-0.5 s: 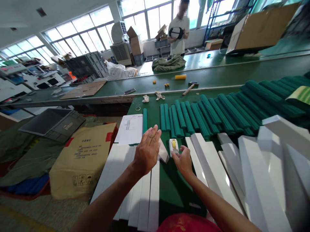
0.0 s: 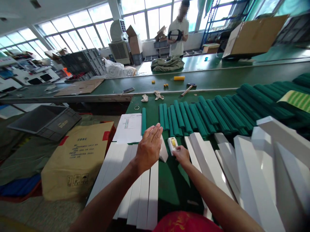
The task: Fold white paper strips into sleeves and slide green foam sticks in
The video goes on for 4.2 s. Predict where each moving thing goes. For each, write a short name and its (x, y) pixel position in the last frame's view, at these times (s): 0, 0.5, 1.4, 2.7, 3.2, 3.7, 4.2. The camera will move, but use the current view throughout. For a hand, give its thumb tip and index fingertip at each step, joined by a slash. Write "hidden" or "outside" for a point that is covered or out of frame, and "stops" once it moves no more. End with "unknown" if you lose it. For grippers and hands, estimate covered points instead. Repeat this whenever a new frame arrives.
long white paper box: (163, 150) (161, 153) (160, 162) (163, 161) (165, 151) (162, 187) (162, 191)
long white paper box: (202, 160) (202, 160) (202, 160) (202, 160) (202, 160) (202, 160) (208, 166)
left hand: (160, 140)/(164, 128) (160, 143)/(164, 131) (162, 145)/(166, 138) (166, 152)/(169, 140) (169, 138)/(167, 129) (163, 148)/(157, 141) (165, 149)/(163, 141)
right hand: (173, 151)/(176, 149) (174, 153)/(179, 155) (175, 158)/(180, 162) (164, 146)/(172, 145) (163, 156)/(167, 152) (161, 173)/(166, 181) (203, 158)/(211, 149)

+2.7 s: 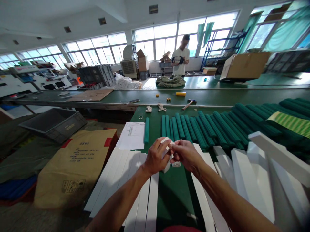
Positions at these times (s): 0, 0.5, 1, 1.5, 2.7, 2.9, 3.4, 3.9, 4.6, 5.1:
long white paper box: (167, 157) (167, 153) (162, 192) (162, 196) (164, 182) stops
long white paper box: (206, 173) (206, 173) (206, 173) (207, 177) (193, 158) (189, 167) (178, 157) (157, 158) (164, 149) (180, 149)
left hand: (168, 152)/(171, 141) (171, 142)/(170, 134) (164, 154)/(159, 147) (167, 155)/(164, 148) (177, 165)/(184, 145) (186, 170)/(194, 143) (192, 154)/(175, 137) (165, 152)/(157, 147) (171, 145)/(162, 140) (190, 149)/(176, 139)
right hand: (168, 145)/(174, 146) (164, 161)/(168, 158) (161, 179)/(166, 187) (202, 167)/(210, 159) (198, 159)/(195, 161) (195, 162)/(190, 166) (173, 165)/(169, 159) (170, 136)/(169, 139) unknown

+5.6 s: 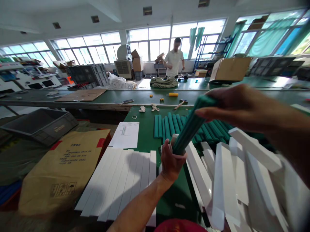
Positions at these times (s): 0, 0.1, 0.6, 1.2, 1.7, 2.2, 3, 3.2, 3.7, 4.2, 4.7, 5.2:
long white paper box: (173, 158) (174, 158) (169, 152) (172, 147) (169, 154) (167, 154) (165, 151) (165, 151) (164, 155) (164, 154) (163, 156) (161, 157)
green foam stick bundle: (192, 126) (177, 134) (170, 148) hidden hidden hidden hidden hidden hidden hidden hidden hidden
left hand: (185, 153)/(167, 140) (183, 152)/(164, 139) (180, 158)/(164, 141) (170, 145)/(169, 138) (166, 145)/(172, 140) (168, 149)/(168, 138) (166, 145)/(167, 136) (166, 147)/(168, 138) (163, 144)/(165, 135) (163, 146)/(165, 137) (162, 147)/(164, 138) (160, 148)/(162, 137)
right hand: (190, 121)/(198, 120) (177, 128)/(186, 126) (178, 141)/(168, 144) (174, 141)/(171, 139) (177, 144)/(169, 138) (162, 152)/(165, 141) (158, 152)/(161, 140) (157, 153)/(159, 141) (162, 156)/(162, 143) (165, 154)/(168, 156) (170, 153)/(169, 155) (167, 160)/(170, 163)

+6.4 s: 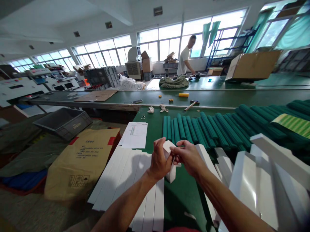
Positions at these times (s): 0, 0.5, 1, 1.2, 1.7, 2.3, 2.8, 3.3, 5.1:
long white paper box: (170, 162) (187, 177) hidden (201, 193) (194, 179) (196, 183) stops
long white paper box: (210, 171) (210, 171) (210, 171) (210, 171) (210, 171) (208, 169) (206, 171) (184, 150) (188, 143)
left hand: (171, 152)/(165, 139) (171, 160)/(175, 147) (171, 149)/(163, 139) (175, 161)/(169, 151) (174, 161)/(168, 149) (171, 159)/(173, 146) (189, 167)/(181, 148) (199, 160)/(187, 143) (196, 145)/(184, 141)
right hand: (170, 147)/(177, 145) (174, 151)/(177, 153) (181, 164)/(182, 167) (179, 164)/(186, 157) (189, 165)/(194, 165) (208, 170)/(212, 161) (202, 144)/(200, 149) (189, 158)/(188, 166) unknown

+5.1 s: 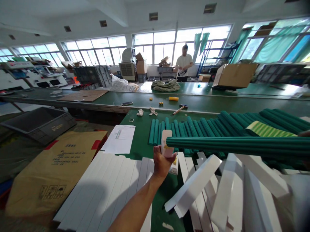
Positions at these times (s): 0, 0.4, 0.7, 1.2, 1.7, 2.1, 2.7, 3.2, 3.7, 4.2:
long white paper box: (168, 150) (177, 160) (172, 160) (169, 156) (168, 157) stops
left hand: (175, 152)/(164, 148) (184, 164)/(175, 155) (180, 161)/(167, 153) (177, 165)/(163, 147) (167, 150)/(169, 148) (171, 155)/(171, 143) (169, 152)/(172, 141) (171, 155)/(174, 144) (170, 152)/(175, 142) (171, 150)/(175, 141)

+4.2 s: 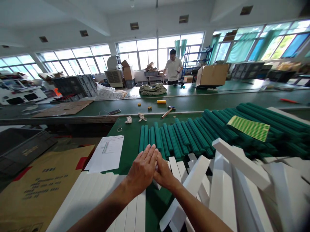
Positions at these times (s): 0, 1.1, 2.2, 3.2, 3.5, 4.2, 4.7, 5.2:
long white paper box: (156, 170) (147, 181) (141, 188) (148, 188) (148, 184) (149, 183) (150, 178) (148, 215)
left hand: (154, 163)/(159, 151) (145, 185)/(151, 173) (139, 184)/(145, 172) (148, 181)/(154, 170) (151, 174)/(146, 156) (151, 177)/(153, 162) (155, 188)/(154, 170) (150, 170)/(144, 158)
right hand: (150, 167)/(150, 158) (159, 175)/(165, 172) (164, 175)/(163, 180) (161, 185)/(163, 190) (154, 175)/(155, 177) (149, 172)/(159, 169) (150, 178)/(156, 177) (168, 182)/(169, 175)

